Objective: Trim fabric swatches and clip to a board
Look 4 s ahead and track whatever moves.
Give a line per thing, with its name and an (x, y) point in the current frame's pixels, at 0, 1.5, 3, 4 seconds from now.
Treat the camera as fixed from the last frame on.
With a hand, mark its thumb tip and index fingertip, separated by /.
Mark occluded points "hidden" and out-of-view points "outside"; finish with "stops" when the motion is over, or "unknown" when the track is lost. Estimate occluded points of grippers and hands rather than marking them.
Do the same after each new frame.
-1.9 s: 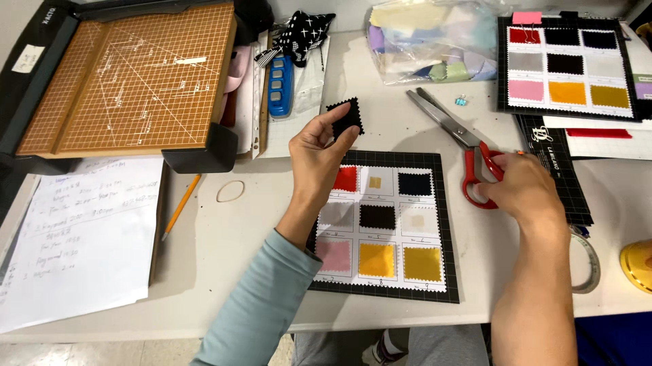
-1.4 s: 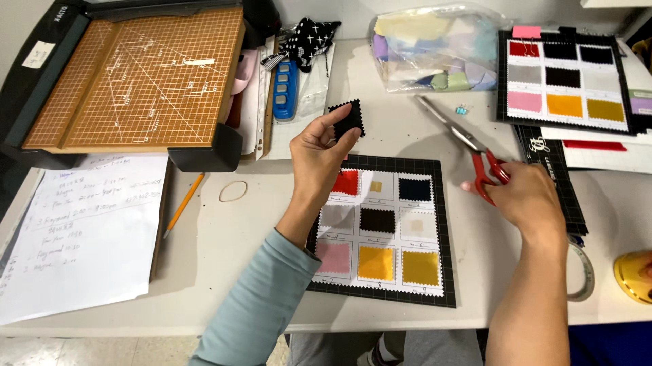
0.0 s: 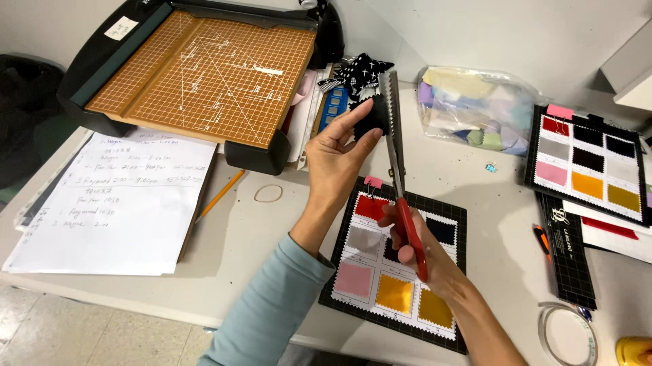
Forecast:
right hand: (410, 257)/(386, 210) (404, 261)/(378, 227) (395, 254)/(384, 240) (389, 254)/(384, 242)

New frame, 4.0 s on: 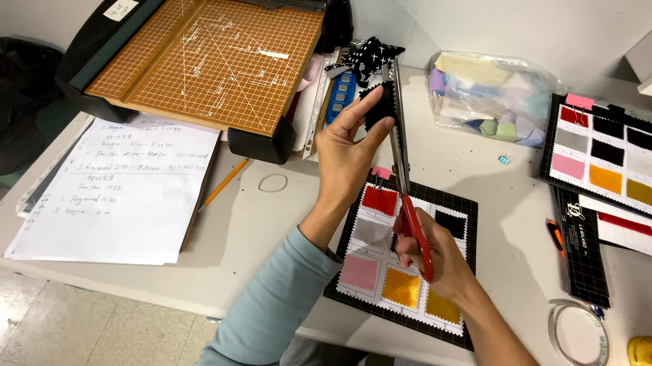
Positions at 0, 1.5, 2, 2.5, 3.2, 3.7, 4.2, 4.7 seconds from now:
black fabric swatch with zigzag edges: (378, 106) (377, 106) (384, 110) (418, 136) (445, 165) (418, 137) (372, 100) (369, 100)
red-handled pinking shears: (402, 187) (420, 180) (494, 164) (490, 152) (505, 150) (490, 152) (412, 176) (399, 181)
left hand: (390, 121)/(374, 88) (388, 121)/(372, 90) (394, 127)/(386, 95) (422, 156)/(421, 122) (444, 185)/(450, 153) (422, 153)/(415, 120) (381, 115)/(356, 80) (377, 113)/(353, 81)
right hand: (397, 248)/(391, 235) (409, 226)/(406, 224) (489, 218)/(494, 217) (445, 194)/(459, 179) (453, 184)/(467, 175) (455, 187)/(453, 179) (400, 240)/(391, 199) (393, 246)/(380, 209)

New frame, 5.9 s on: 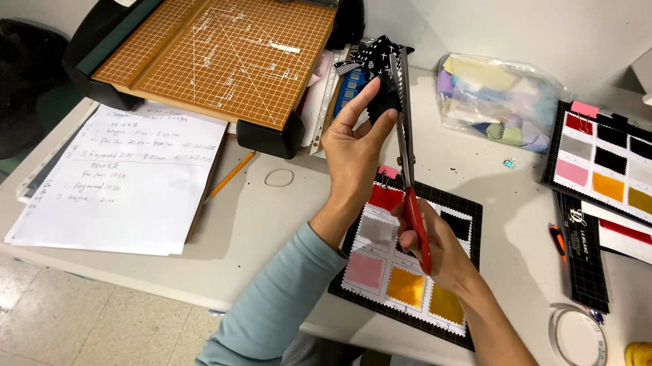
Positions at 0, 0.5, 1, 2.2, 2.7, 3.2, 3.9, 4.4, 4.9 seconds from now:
black fabric swatch with zigzag edges: (384, 98) (383, 98) (384, 98) (427, 129) (454, 169) (466, 179) (467, 183) (434, 154) (393, 110)
red-handled pinking shears: (409, 180) (408, 181) (408, 180) (487, 158) (510, 162) (532, 163) (552, 169) (528, 156) (435, 169)
left hand: (394, 113)/(373, 78) (392, 112)/(370, 78) (394, 113)/(373, 78) (419, 142)/(427, 112) (450, 176)/(451, 136) (468, 185)/(459, 146) (460, 182)/(463, 173) (438, 155)/(433, 162) (396, 109)/(396, 116)
right hand: (400, 243)/(392, 220) (398, 241)/(391, 220) (397, 240)/(392, 222) (475, 197)/(451, 182) (453, 195)/(468, 179) (472, 188)/(481, 180) (480, 192)/(495, 180) (486, 185)/(479, 177) (428, 231)/(408, 189)

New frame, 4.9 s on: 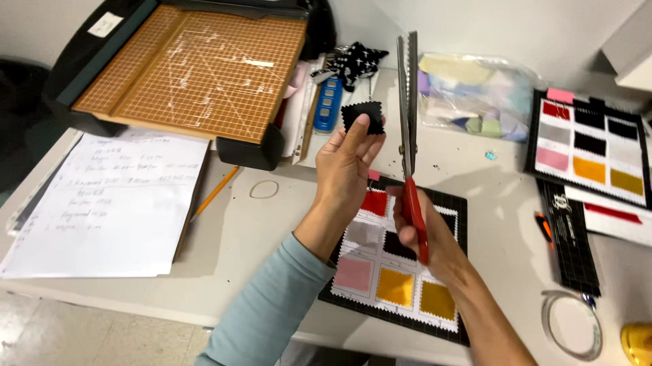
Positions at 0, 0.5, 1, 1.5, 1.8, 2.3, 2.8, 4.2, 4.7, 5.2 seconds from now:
black fabric swatch with zigzag edges: (363, 118) (347, 103) (346, 103) (344, 104) (343, 104) (342, 104) (342, 104) (394, 137) (400, 141) (434, 190)
red-handled pinking shears: (409, 172) (387, 186) (386, 187) (389, 186) (387, 185) (388, 186) (387, 185) (466, 154) (471, 155) (498, 154)
left hand: (364, 117)/(366, 123) (344, 111)/(347, 106) (344, 113)/(349, 101) (345, 112)/(346, 106) (343, 112)/(345, 104) (344, 111)/(345, 106) (343, 111)/(343, 105) (382, 138)/(393, 136) (385, 142)/(398, 142) (441, 202)/(438, 197)
right hand: (404, 233)/(388, 193) (400, 251)/(372, 202) (393, 237)/(372, 221) (394, 219)/(376, 226) (383, 234)/(375, 228) (392, 227)/(381, 231) (376, 238)/(380, 226) (450, 189)/(436, 182) (459, 192)/(441, 180) (447, 193)/(460, 174)

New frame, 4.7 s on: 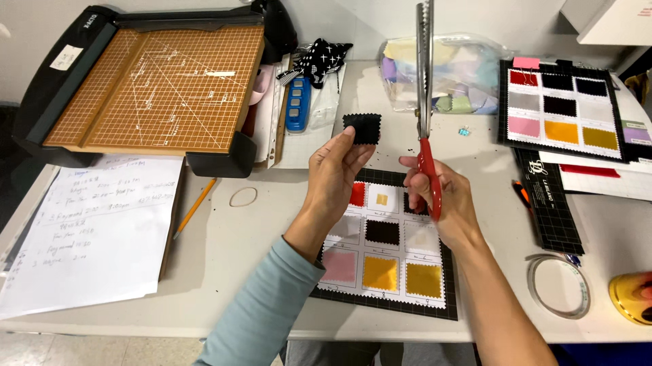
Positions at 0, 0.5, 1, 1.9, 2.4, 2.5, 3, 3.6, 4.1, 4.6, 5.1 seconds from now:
black fabric swatch with zigzag edges: (362, 129) (399, 172) (411, 174) (401, 172) (406, 165) (406, 162) (395, 153) (391, 150) (399, 154) (406, 164) (429, 161)
red-handled pinking shears: (424, 133) (450, 128) (462, 127) (456, 131) (466, 130) (466, 130) (468, 132) (470, 166) stops
left hand: (347, 133)/(361, 131) (407, 183)/(405, 179) (407, 187)/(401, 176) (402, 175)/(399, 173) (398, 164)/(384, 161) (399, 165)/(386, 166) (392, 166)/(389, 149) (389, 169)/(383, 145) (400, 170)/(393, 147) (403, 185)/(399, 159) (346, 194)/(348, 183)
right hand: (414, 171)/(403, 162) (409, 173)/(421, 153) (418, 170)/(430, 156) (413, 170)/(425, 159) (414, 173)/(431, 157) (414, 173)/(432, 157) (434, 167)/(455, 165) (465, 211)/(479, 196) (469, 208)/(487, 187) (413, 163)/(436, 157) (438, 159)/(453, 150)

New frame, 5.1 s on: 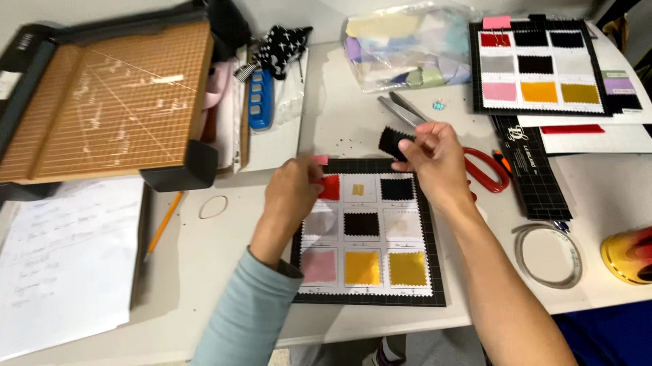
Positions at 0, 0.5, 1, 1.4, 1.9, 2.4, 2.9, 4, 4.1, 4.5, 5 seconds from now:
black fabric swatch with zigzag edges: (396, 144) (397, 151) (387, 157) (359, 186) stops
left hand: (318, 190)/(319, 178) (316, 205)/(320, 193) (318, 206)/(319, 192) (323, 205)/(322, 174) (343, 221)/(341, 187) (356, 233)/(346, 193) (355, 232)/(346, 194) (355, 230)/(346, 193) (354, 229)/(345, 194) (369, 235)/(355, 195) (372, 231)/(356, 195)
right hand: (405, 142)/(421, 130) (407, 152)/(419, 146) (399, 159)/(402, 151) (368, 188)/(362, 179) (367, 191)/(361, 181) (367, 189)/(361, 181) (367, 185)/(365, 177) (370, 184)/(368, 172) (370, 185)/(369, 172) (372, 184)/(371, 167) (400, 159)/(397, 153)

